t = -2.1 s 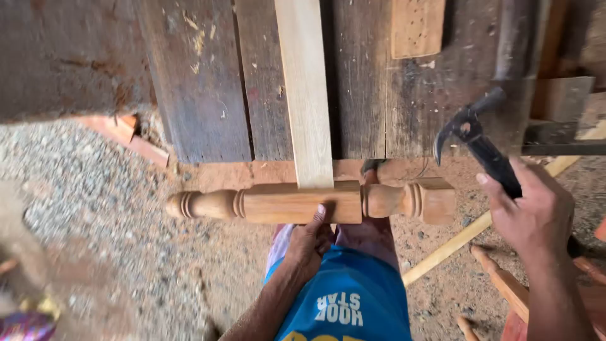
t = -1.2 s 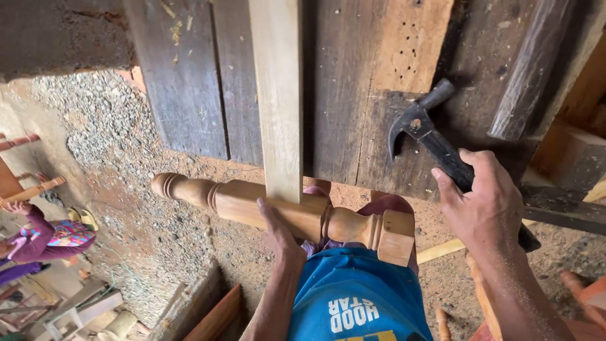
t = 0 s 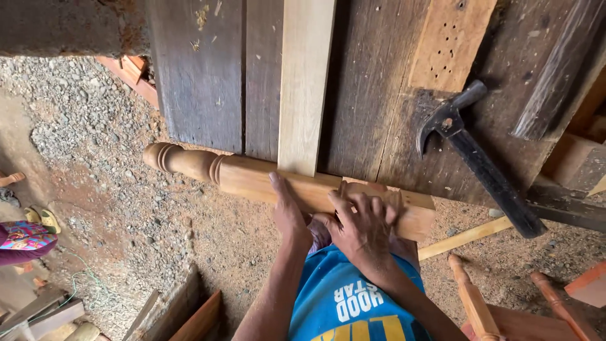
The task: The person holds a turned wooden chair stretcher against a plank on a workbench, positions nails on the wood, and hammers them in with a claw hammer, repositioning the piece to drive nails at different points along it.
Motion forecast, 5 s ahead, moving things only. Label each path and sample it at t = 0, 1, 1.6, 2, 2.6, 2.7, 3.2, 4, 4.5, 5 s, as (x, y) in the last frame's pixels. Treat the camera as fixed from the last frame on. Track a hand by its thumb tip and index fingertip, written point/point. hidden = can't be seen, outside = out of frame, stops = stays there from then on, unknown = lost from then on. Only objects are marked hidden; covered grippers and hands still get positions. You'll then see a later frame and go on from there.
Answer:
turned wooden chair post: (287, 188) (287, 190) (292, 195) (292, 201) (287, 205) (287, 202) (287, 184) (301, 169) (287, 178) (266, 187)
long pale wooden plank: (305, 85) (303, 78) (303, 78) (303, 83) (302, 76) (303, 73) (302, 59) (311, 54) (294, 54) (294, 54)
thin steel nail: hidden hidden (276, 169) hidden hidden hidden hidden hidden (289, 180) (285, 184)
left hand: (272, 177)/(298, 191) (393, 85)/(397, 75) (277, 174)/(272, 163) (258, 173)/(256, 168) (254, 187)/(259, 182) (255, 185)/(261, 181) (250, 161)/(256, 156) (251, 152)/(252, 146) (290, 176)/(292, 170) (286, 185)/(286, 180)
right hand: (318, 218)/(332, 193) (329, 209)/(337, 205) (317, 219)/(332, 195) (333, 240)/(354, 189) (350, 233)/(359, 192) (351, 229)/(359, 190) (353, 214)/(360, 169) (349, 203)/(360, 161) (353, 209)/(364, 163) (521, 207)/(599, 197)

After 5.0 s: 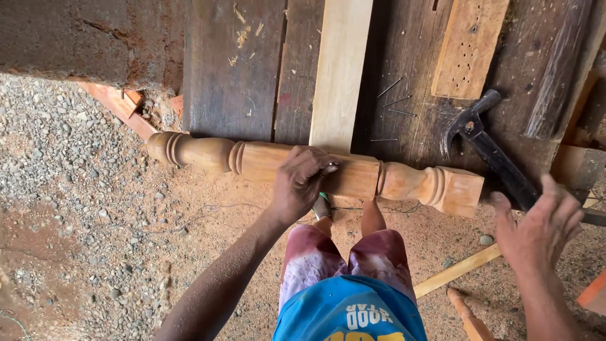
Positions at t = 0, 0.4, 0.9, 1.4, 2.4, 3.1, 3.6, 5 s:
turned wooden chair post: (312, 170) (311, 170) (295, 165) (291, 164) (289, 160) (308, 166) (349, 167) (339, 176)
long pale wooden plank: (340, 74) (340, 74) (340, 74) (340, 74) (340, 74) (340, 74) (377, 6) (359, 18)
black-handled claw hammer: (497, 161) (518, 166) (377, 224) (380, 227) (386, 232) (496, 227) (538, 192) (489, 206)
thin steel nail: (330, 167) (334, 165) (334, 164) (333, 163) (330, 160) (352, 168) stops
left hand: (330, 169)/(334, 161) (328, 171)/(335, 158) (331, 175)/(338, 159) (328, 174)/(336, 157) (327, 175)/(335, 157) (338, 165)/(329, 146) (348, 147)/(336, 122) outside
right hand: (497, 200)/(547, 182) (531, 205)/(564, 210) (396, 262)/(408, 264) (400, 260)/(411, 271) (385, 264)/(399, 265) (473, 258)/(490, 272) (490, 233)/(517, 249) (389, 201)/(400, 217)

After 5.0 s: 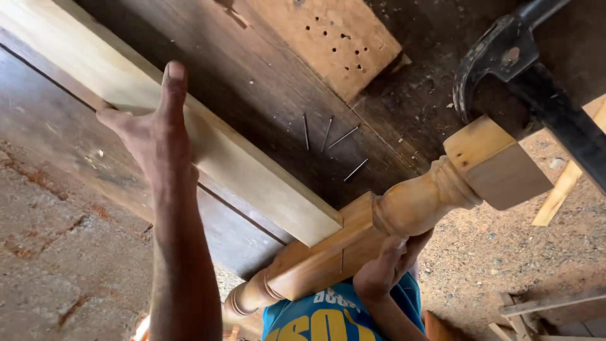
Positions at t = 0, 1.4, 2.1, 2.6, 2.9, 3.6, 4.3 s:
turned wooden chair post: (336, 251) (352, 229) (352, 232) (325, 233) (330, 236) (324, 252) (316, 239)
long pale wooden plank: (194, 128) (278, 137) (240, 140) (213, 150) (232, 159) (225, 180) (214, 203)
black-handled claw hammer: (554, 109) (554, 109) (554, 109) (554, 109) (554, 109) outside (474, 270)
left hand: (178, 74)/(109, 105) (286, 181)/(291, 104) (271, 212)/(265, 134) (320, 267)/(287, 233) (317, 260)/(293, 233) (321, 257)/(292, 234) (330, 248)/(298, 236)
right hand: (398, 236)/(435, 208) (399, 221)/(398, 180) (398, 231)/(410, 204) (373, 227)/(359, 206) (370, 230)/(358, 214) (601, 167)/outside (468, 338)/(471, 334)

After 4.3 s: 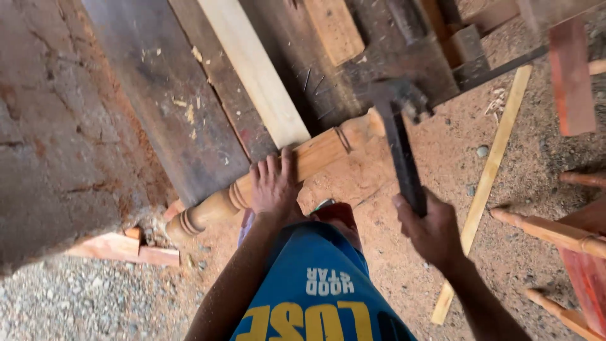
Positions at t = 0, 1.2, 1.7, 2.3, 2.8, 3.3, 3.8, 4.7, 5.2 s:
black-handled claw hammer: (402, 152) (371, 200) (367, 198) (387, 214) (420, 220) (442, 235) (374, 200) (392, 205) (468, 106)
left hand: (301, 182)/(286, 149) (290, 177)/(283, 149) (289, 175)/(281, 147) (290, 172)/(281, 143) (288, 173)/(282, 145) (286, 172)/(279, 144) (288, 171)/(280, 143) (286, 167)/(278, 139) (288, 171)/(275, 141)
right hand: (396, 200)/(398, 208) (374, 241)/(382, 240) (377, 241)/(388, 241) (389, 254)/(399, 254) (404, 254)/(410, 257) (385, 236)/(399, 240) (384, 241)/(397, 232) (385, 232)/(396, 237) (472, 189)/(480, 200)

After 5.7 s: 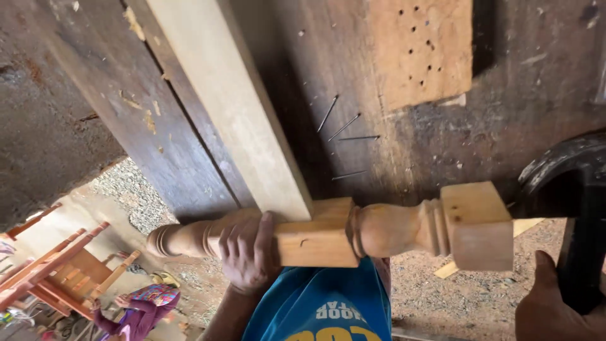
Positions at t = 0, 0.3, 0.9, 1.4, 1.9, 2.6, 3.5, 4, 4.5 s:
turned wooden chair post: (298, 237) (299, 239) (307, 224) (296, 224) (271, 239) (253, 254) (254, 243) stops
black-handled claw hammer: (562, 229) (555, 195) (590, 235) (590, 235) (590, 235) (574, 150) (368, 269) (362, 280) (379, 297)
thin steel nail: (359, 137) (359, 137) (342, 158) (324, 181) (287, 211) (247, 243) (262, 238) stops
left hand: (270, 231)/(265, 213) (277, 235)/(267, 214) (297, 227)/(288, 201) (305, 230)/(261, 198) (266, 233)/(252, 221) (250, 245)/(244, 239) (265, 243)/(258, 236) (263, 243)/(257, 233) (262, 242)/(258, 230)

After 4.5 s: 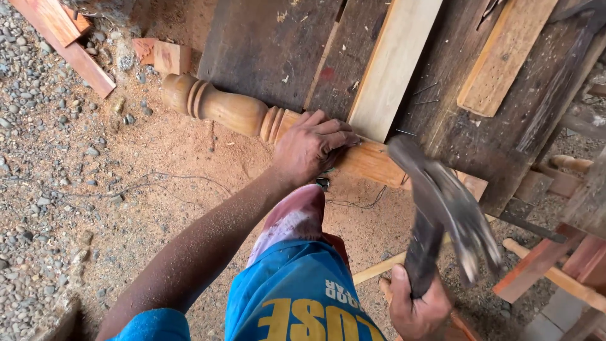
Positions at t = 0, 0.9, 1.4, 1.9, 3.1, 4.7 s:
turned wooden chair post: (329, 147) (334, 148) (338, 115) (331, 124) (338, 139) (345, 128)
long pale wooden plank: (394, 68) (408, 56) (423, 24) (421, 47) (403, 71) (418, 49)
black-handled claw hammer: (431, 223) (426, 222) (419, 236) (410, 251) (363, 215) hidden
left hand: (340, 152)/(354, 139) (329, 168)/(334, 113) (322, 121)/(329, 97) (319, 128)/(330, 105) (316, 143)/(329, 109) (318, 136)/(330, 104)
right hand: (395, 266)/(399, 260) (401, 274)/(401, 279) unknown

